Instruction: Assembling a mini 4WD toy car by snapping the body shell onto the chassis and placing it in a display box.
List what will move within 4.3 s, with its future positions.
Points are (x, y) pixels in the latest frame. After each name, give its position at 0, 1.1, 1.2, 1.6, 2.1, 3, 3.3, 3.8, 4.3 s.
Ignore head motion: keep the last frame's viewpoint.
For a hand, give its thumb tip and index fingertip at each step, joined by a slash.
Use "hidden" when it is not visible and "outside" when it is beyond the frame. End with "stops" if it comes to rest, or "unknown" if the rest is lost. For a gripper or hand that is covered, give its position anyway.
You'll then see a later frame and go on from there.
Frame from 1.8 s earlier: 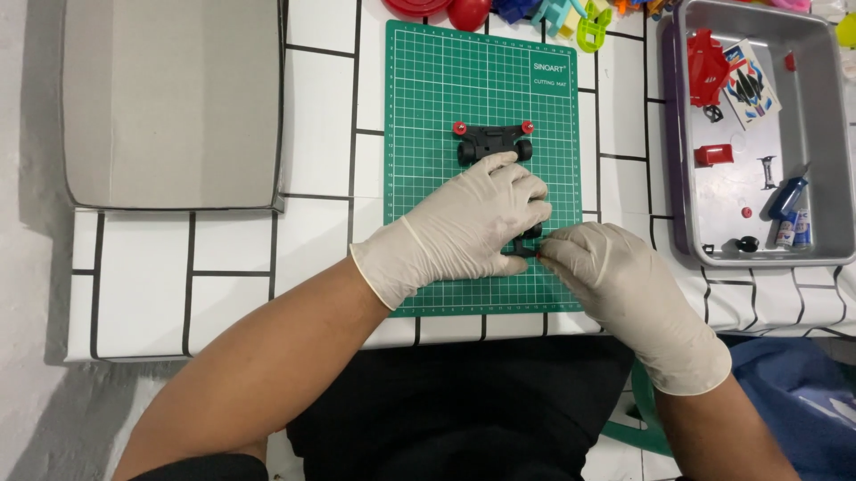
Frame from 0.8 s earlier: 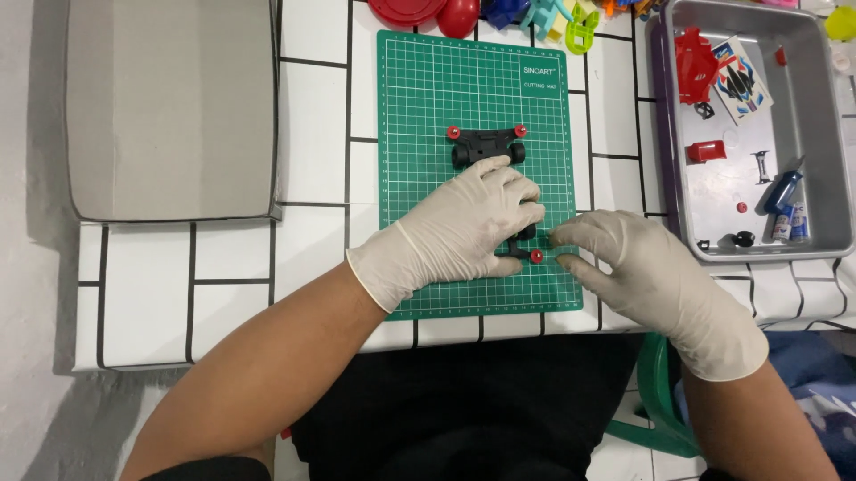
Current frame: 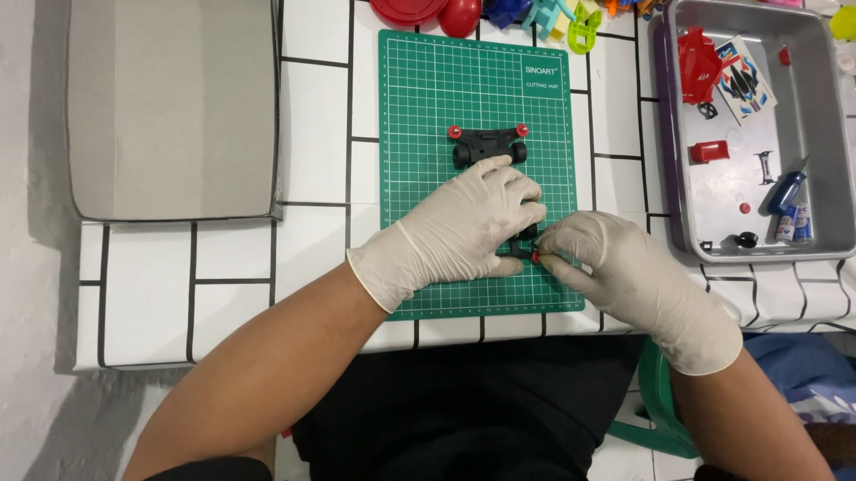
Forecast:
right hand: (543, 263)/(544, 253) (544, 263)/(548, 260) (543, 263)/(550, 260) (540, 262)/(548, 257) (545, 264)/(558, 256) (568, 258)/(564, 248) (544, 260)/(548, 250) (544, 260)/(547, 250) (539, 263)/(547, 263)

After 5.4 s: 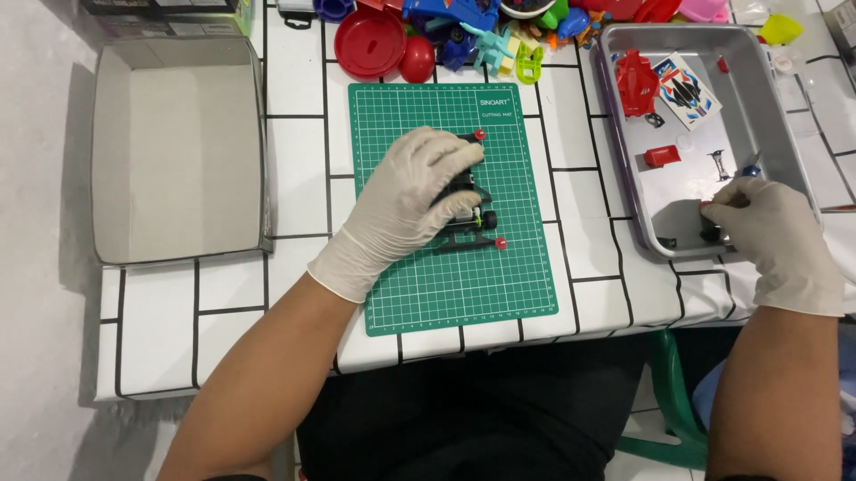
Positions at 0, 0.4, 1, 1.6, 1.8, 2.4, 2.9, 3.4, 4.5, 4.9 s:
small red guide roller: (705, 206) (654, 198) (445, 253) stops
left hand: (483, 198)/(479, 154) (431, 193)/(429, 178) (445, 230)/(444, 210) (443, 229)/(439, 216) (443, 230)/(440, 215) (441, 230)/(440, 220) (440, 230)/(442, 221) (440, 228)/(439, 219) (438, 227)/(440, 218) (432, 225)/(441, 209)
right hand: (709, 212)/(717, 219) (654, 205)/(659, 186) (448, 256)/(446, 240) (441, 259)/(442, 244) (442, 260)/(442, 248) (445, 278)/(450, 244) (445, 275)/(448, 237) (443, 264)/(450, 246) (507, 267)/(533, 273) (529, 264)/(535, 229)

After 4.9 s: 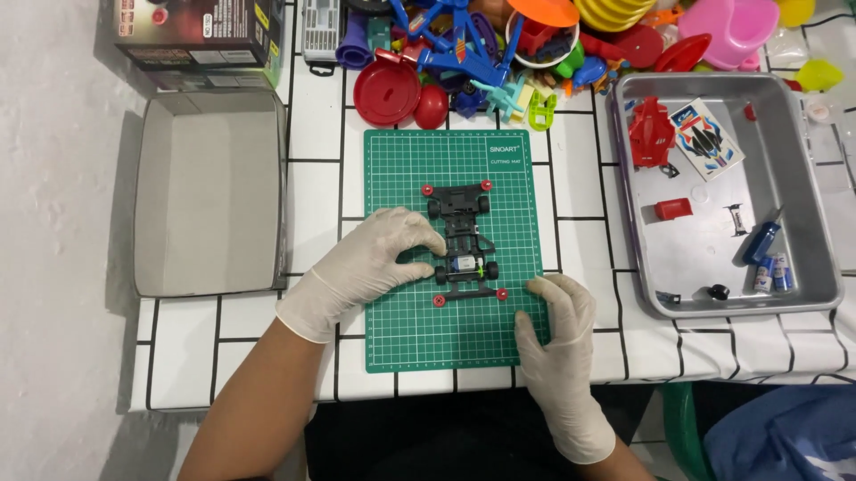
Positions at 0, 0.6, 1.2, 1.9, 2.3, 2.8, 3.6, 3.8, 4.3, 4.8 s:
red car body shell: (651, 132) (651, 132) (651, 132) (651, 132) (651, 132) (651, 132) (676, 128) (758, 127) (524, 245) (487, 243)
left hand: (432, 271)/(441, 256) (444, 277)/(444, 243) (439, 225)/(447, 209) (449, 240)/(461, 223) (454, 243)/(470, 237) (451, 254)/(476, 239) (440, 234)/(460, 207) (438, 229)/(444, 197) (492, 231)/(492, 185) (467, 209)/(471, 182)
right hand: (523, 315)/(529, 284) (510, 316)/(511, 273) (498, 287)/(493, 231) (535, 310)/(540, 277) (543, 308)/(543, 281) (609, 288)/(610, 273) (679, 155)/(689, 144) (777, 165)/(783, 156) (565, 278)/(561, 264) (518, 302)/(532, 238)

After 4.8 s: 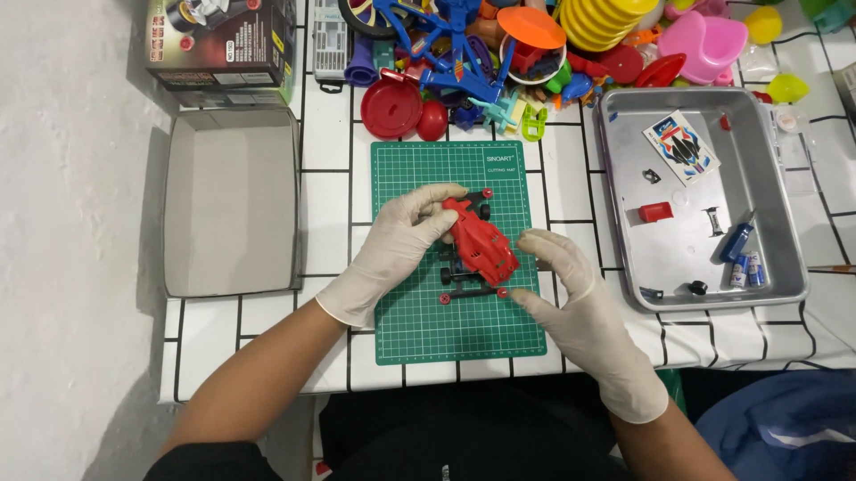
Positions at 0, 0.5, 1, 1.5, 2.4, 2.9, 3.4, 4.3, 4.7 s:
red car body shell: (480, 244) (479, 251) (460, 232) (463, 226) (456, 218) (458, 222) (464, 231) (484, 251) (490, 224)
red rear spoiler: (655, 211) (655, 211) (655, 211) (646, 216) (489, 266) (488, 260) (489, 258) (501, 282) (498, 277)
left hand: (461, 215)/(465, 190) (471, 233)/(457, 183) (450, 219)/(459, 199) (463, 235)/(463, 197) (472, 233)/(459, 208) (474, 242)/(462, 221) (483, 248)/(473, 225) (498, 310)/(479, 214) (493, 289)/(470, 199)
right hand: (508, 297)/(520, 240) (486, 303)/(495, 258) (648, 207)/(675, 175) (661, 207)/(647, 211) (494, 263)/(503, 251) (491, 255)/(502, 246) (493, 251)/(502, 233) (500, 288)/(506, 246) (505, 286)/(516, 250)

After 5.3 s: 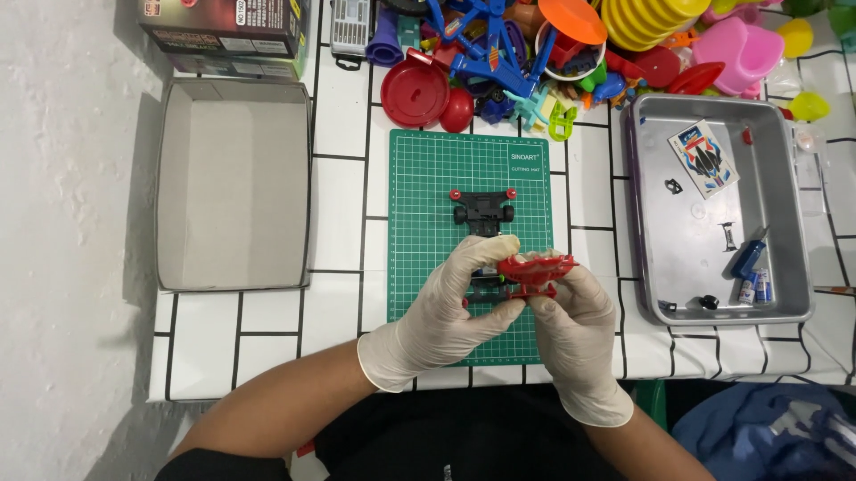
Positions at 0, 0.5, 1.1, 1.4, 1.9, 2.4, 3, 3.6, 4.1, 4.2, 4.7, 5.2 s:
red car body shell: (536, 269) (536, 272) (527, 277) (525, 282) (492, 216) (511, 243) (518, 273) (499, 230) (488, 234) stops
red rear spoiler: (531, 293) (535, 292) (531, 294) (529, 296) (510, 266) (519, 295) (511, 315) (511, 271) (504, 275) (503, 275) (501, 271) (498, 268)
left hand: (531, 302)/(515, 243) (519, 292)/(525, 259) (522, 298)/(516, 275) (520, 300)/(512, 280) (500, 245)/(497, 218) (526, 274)/(523, 246) (506, 296)/(517, 287) (470, 242)/(461, 185) (490, 272)/(473, 187) (491, 275)/(475, 188) (488, 287)/(494, 204) (479, 280)/(496, 204)
right hand: (534, 296)/(546, 255) (533, 300)/(549, 262) (533, 303)/(546, 264) (531, 304)/(540, 277) (530, 303)/(558, 234) (511, 296)/(520, 279) (513, 307)/(523, 305) (507, 279)/(511, 255) (502, 287)/(499, 262) (501, 288)/(498, 263) (497, 284)/(494, 258) (505, 284)/(496, 250)

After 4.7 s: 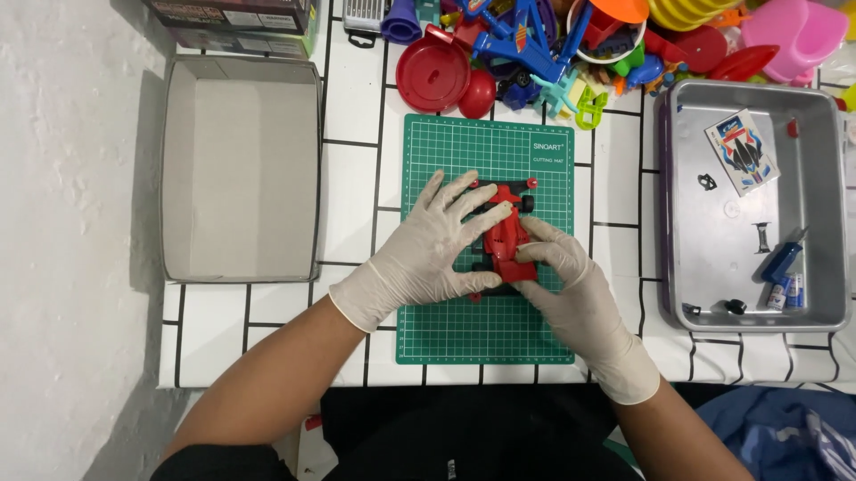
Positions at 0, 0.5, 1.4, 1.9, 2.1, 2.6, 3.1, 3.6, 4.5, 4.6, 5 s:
black toy car chassis: (502, 240) (502, 240) (502, 240) (502, 240) (502, 240) (504, 236) (534, 261) (548, 319) (524, 256) (524, 256) (523, 249)
small red guide roller: (536, 303) (536, 303) (536, 303) (536, 303) (536, 303) (538, 296) (589, 323) (628, 379) (614, 283) (613, 282) (609, 270)
small red guide roller: (475, 295) (475, 295) (475, 295) (475, 295) (475, 295) (473, 295) (516, 317) (532, 375) (520, 299) (518, 299) (518, 289)
red car body shell: (504, 231) (505, 229) (505, 235) (505, 232) (504, 231) (505, 225) (536, 243) (550, 298) (528, 236) stops
red rear spoiler: (518, 271) (515, 268) (510, 271) (510, 268) (509, 268) (501, 264) (552, 276) (567, 320) (540, 241) (539, 241) (538, 234)
left hand: (503, 288)/(513, 200) (493, 279)/(515, 201) (487, 279)/(515, 203) (485, 278)/(514, 204) (485, 278)/(514, 204) (487, 272)/(511, 194) (478, 257)/(552, 238) (553, 334)/(584, 285) (530, 236)/(537, 215) (530, 234)/(536, 213) (524, 234)/(531, 205)
right hand: (513, 285)/(511, 258) (521, 285)/(513, 250) (515, 289)/(509, 251) (527, 246)/(536, 232) (512, 248)/(527, 236) (495, 252)/(517, 235) (549, 252)/(536, 240) (569, 285)/(543, 273) (718, 187)/(718, 175) (712, 182)/(714, 172) (696, 188)/(716, 176)

